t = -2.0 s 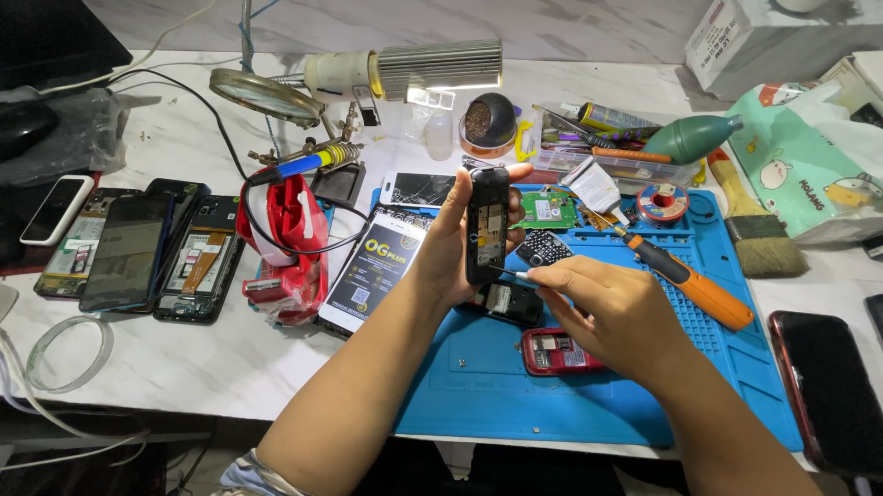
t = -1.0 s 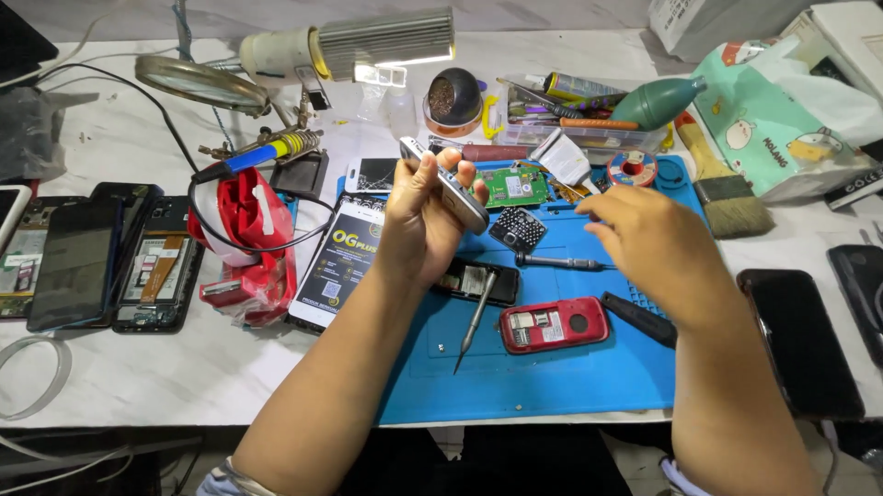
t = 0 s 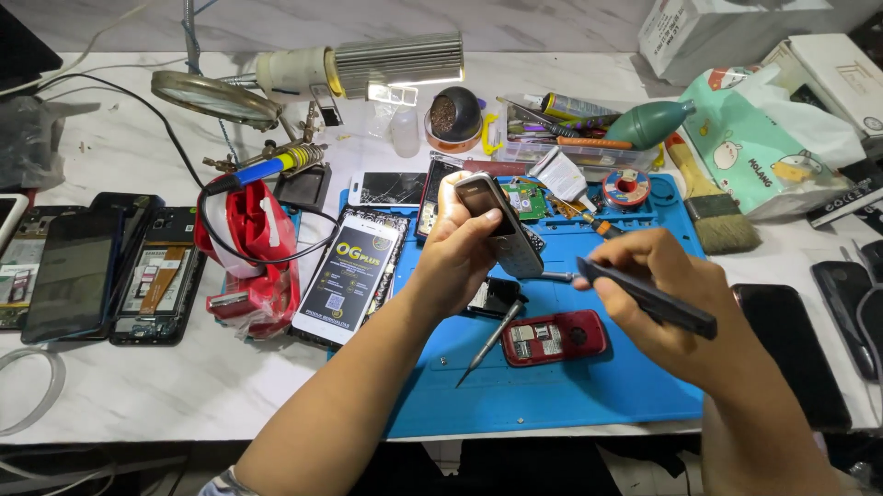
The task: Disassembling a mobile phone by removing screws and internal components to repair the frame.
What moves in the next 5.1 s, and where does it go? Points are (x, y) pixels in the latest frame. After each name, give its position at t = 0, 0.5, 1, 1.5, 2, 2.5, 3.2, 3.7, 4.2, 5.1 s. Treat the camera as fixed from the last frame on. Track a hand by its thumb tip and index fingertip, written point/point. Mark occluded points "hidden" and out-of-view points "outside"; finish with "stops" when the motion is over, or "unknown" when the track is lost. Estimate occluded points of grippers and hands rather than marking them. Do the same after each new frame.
grey and black keypad phone: (498, 226) (503, 227) (505, 239) (494, 223) (494, 222) (507, 238) (506, 225) (509, 231) (520, 227) (503, 235)
black-handled pry tool: (646, 295) (602, 239) (612, 257) (572, 314) (559, 324) (620, 256) (602, 260) (617, 244) stops
left hand: (496, 217)/(481, 186) (498, 217)/(480, 189) (499, 228)/(485, 191) (498, 225)/(481, 188) (499, 222)/(480, 186) (511, 234)/(496, 197) (509, 222)/(488, 183) (518, 227)/(491, 186) (524, 230)/(504, 176) (536, 230)/(513, 194)
right hand: (604, 284)/(609, 257) (547, 223)/(562, 209) (540, 243)/(552, 232) (522, 263)/(525, 262) (520, 266)/(521, 265) (555, 247)/(562, 240) (549, 228)/(556, 223) (560, 216)/(570, 210) (564, 213)/(576, 205) (571, 212)/(576, 198)

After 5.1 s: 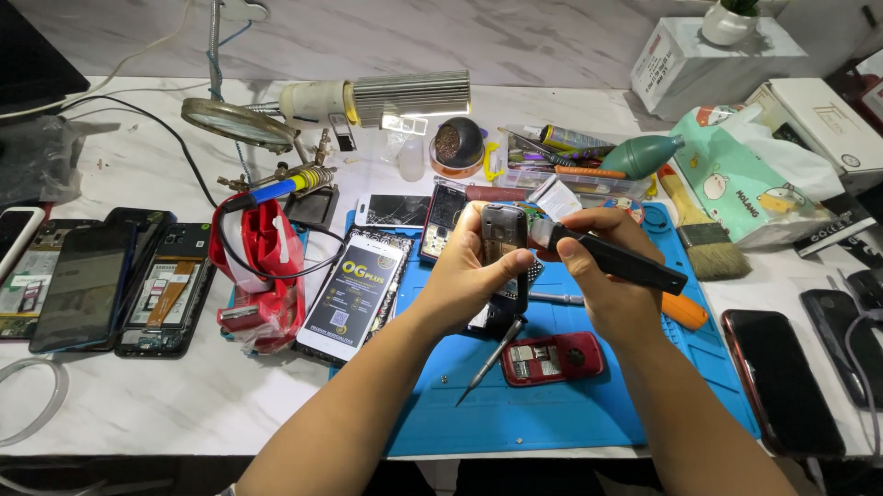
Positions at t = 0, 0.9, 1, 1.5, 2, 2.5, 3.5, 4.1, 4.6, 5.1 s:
black-handled pry tool: (615, 259) (609, 271) (614, 265) (614, 259) (572, 305) (609, 261) (588, 287) (591, 280) (580, 294) (606, 267)
left hand: (537, 251)/(515, 217) (504, 229)/(505, 228) (504, 231)/(504, 230) (512, 238)/(511, 234) (505, 229)/(501, 226) (511, 227)/(514, 230) (503, 229)/(501, 232) (498, 226)/(500, 227) (489, 223)/(495, 223) (484, 222)/(490, 225)
right hand: (569, 234)/(573, 221) (555, 241)/(561, 234) (557, 239)/(564, 230) (553, 246)/(562, 234) (529, 260)/(535, 258) (549, 249)/(557, 239) (531, 265)/(540, 258) (533, 267)/(541, 257) (526, 264)/(532, 256) (554, 243)/(557, 242)

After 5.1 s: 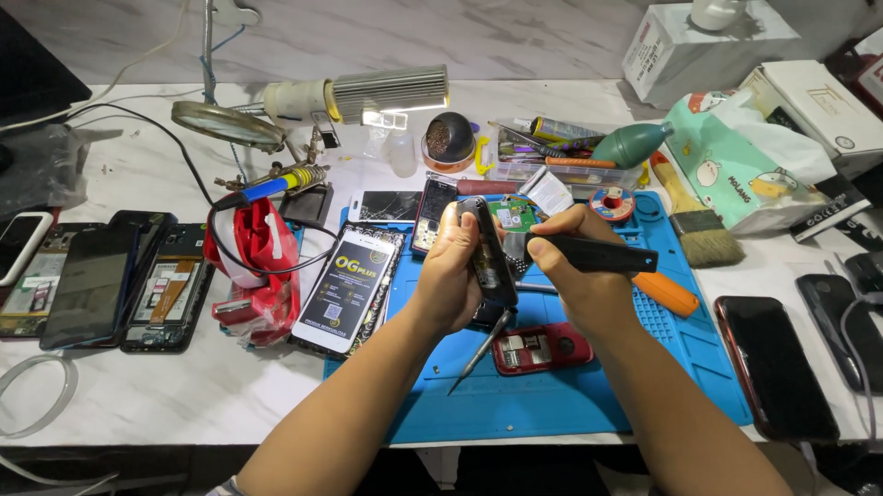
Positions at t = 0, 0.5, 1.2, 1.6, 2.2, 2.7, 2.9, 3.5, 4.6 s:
grey and black keypad phone: (488, 252) (483, 249) (475, 244) (478, 249) (465, 237) (465, 240) (460, 239) (458, 237) (486, 260)
black-handled pry tool: (586, 255) (582, 264) (542, 313) (574, 258) (570, 261) (564, 269) (552, 281) (501, 328) (576, 271)
left hand: (468, 214)/(476, 217) (462, 211)/(471, 212) (457, 213)/(463, 213) (456, 212)/(464, 212) (442, 205)/(453, 210) (443, 204)/(454, 207) (439, 202)/(450, 206) (436, 201)/(444, 201) (475, 214)/(483, 221)
right hand: (534, 233)/(538, 232) (526, 247)/(531, 239) (496, 266)/(498, 270) (522, 242)/(525, 237) (514, 253)/(518, 244) (505, 260)/(512, 248) (500, 264)/(506, 255) (471, 282)/(474, 283) (522, 241)/(531, 238)

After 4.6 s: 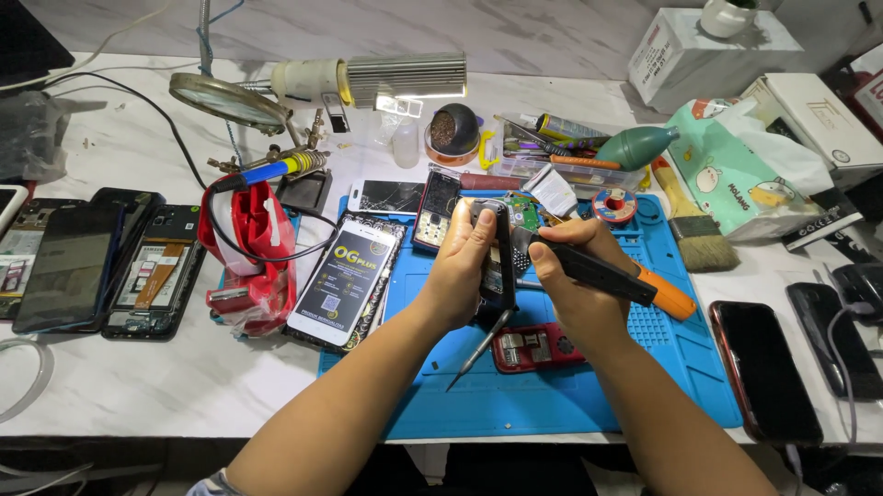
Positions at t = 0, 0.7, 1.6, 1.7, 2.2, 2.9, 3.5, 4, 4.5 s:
grey and black keypad phone: (495, 255) (493, 257) (494, 249) (495, 250) (504, 255) (504, 259) (502, 259) (499, 244) (545, 279)
black-handled pry tool: (590, 270) (583, 290) (539, 317) (565, 300) (534, 312) (605, 262) (558, 303) (565, 251) (559, 252)
left hand: (487, 207)/(494, 214) (486, 216)/(487, 222) (485, 217)/(491, 221) (486, 220)/(491, 226) (506, 228)/(507, 232) (491, 212)/(504, 225) (499, 222)/(495, 227) (501, 224)/(488, 211) (457, 269)/(437, 222)
right hand: (537, 237)/(546, 235) (532, 252)/(543, 250) (506, 258)/(511, 265) (528, 253)/(535, 257) (513, 244)/(518, 251) (551, 224)/(556, 226) (518, 244)/(522, 250) (546, 225)/(542, 216) (548, 259)/(541, 262)

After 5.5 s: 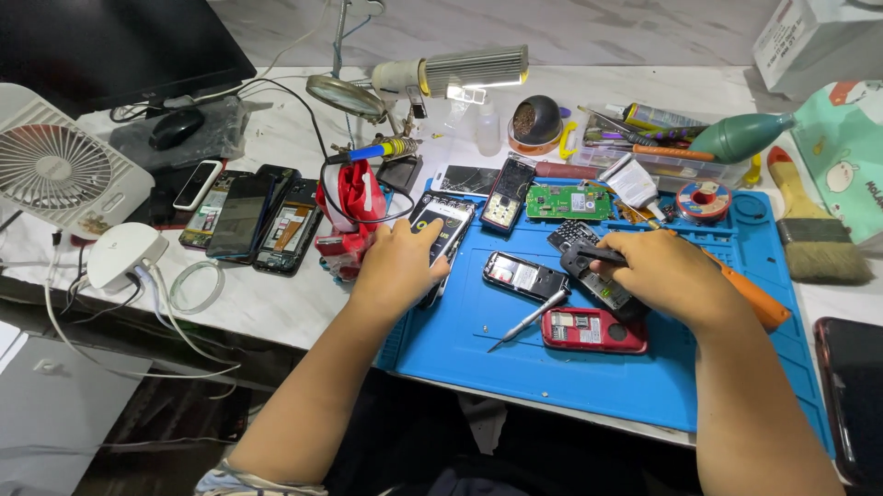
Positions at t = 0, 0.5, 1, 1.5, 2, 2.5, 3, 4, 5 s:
black-handled pry tool: (602, 255) (600, 251) (449, 315) (468, 268) (486, 226) (461, 230) (489, 221) (485, 221) (530, 212)
white smartphone with OG Plus screen label: (439, 231) (437, 232) (430, 233) (425, 230) (432, 233) (407, 231) (426, 246) (437, 253) (426, 250)
yellow-edged phone battery: hidden hidden hidden hidden hidden (413, 239) (420, 264) (434, 268) (471, 220)
left hand: (443, 257)/(438, 221) (439, 251)/(432, 216) (436, 243)/(427, 221) (429, 238)/(421, 218) (431, 244)/(421, 217) (385, 231)/(402, 204) (379, 243)/(421, 229) (401, 256)/(426, 228) (400, 248)/(414, 227)
right hand: (603, 264)/(599, 263) (630, 260)/(606, 239) (454, 292)/(429, 284) (449, 287)/(429, 268) (460, 255)/(456, 223) (433, 236)/(421, 189) (454, 230)/(450, 217) (442, 227)/(450, 223) (492, 202)/(490, 202)

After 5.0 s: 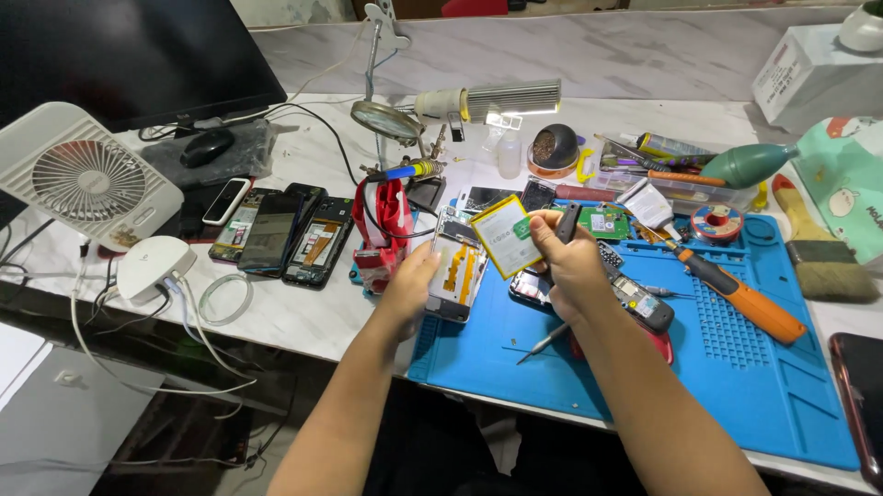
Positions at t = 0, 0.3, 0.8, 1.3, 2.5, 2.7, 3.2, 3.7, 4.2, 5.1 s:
grey and black keypad phone: (640, 302) (640, 302) (640, 302) (640, 302) (634, 271) (639, 243) (602, 227) (602, 230) (561, 213) (562, 213)
black-handled pry tool: (566, 229) (574, 223) (546, 236) (554, 234) (657, 261) (668, 240) (702, 250) (692, 256) (672, 304) (672, 304)
yellow-edged phone battery: (509, 236) (514, 234) (497, 243) (381, 278) (328, 306) stops
left hand: (439, 261)/(450, 243) (442, 248)/(440, 220) (455, 247)/(441, 226) (377, 287)/(377, 268) (590, 197)/(617, 170) (607, 222)/(572, 173) (585, 214)/(616, 207) (584, 216)/(616, 206) (546, 191)/(577, 197) (551, 195)/(574, 198)
right hand: (530, 219)/(526, 219) (540, 214)/(535, 213) (518, 225)/(510, 224) (519, 231)/(518, 227) (634, 303)/(659, 269) (627, 271)/(660, 242) (697, 216)/(657, 233) (717, 218)/(666, 244) (668, 269)/(681, 260) (834, 376)/outside

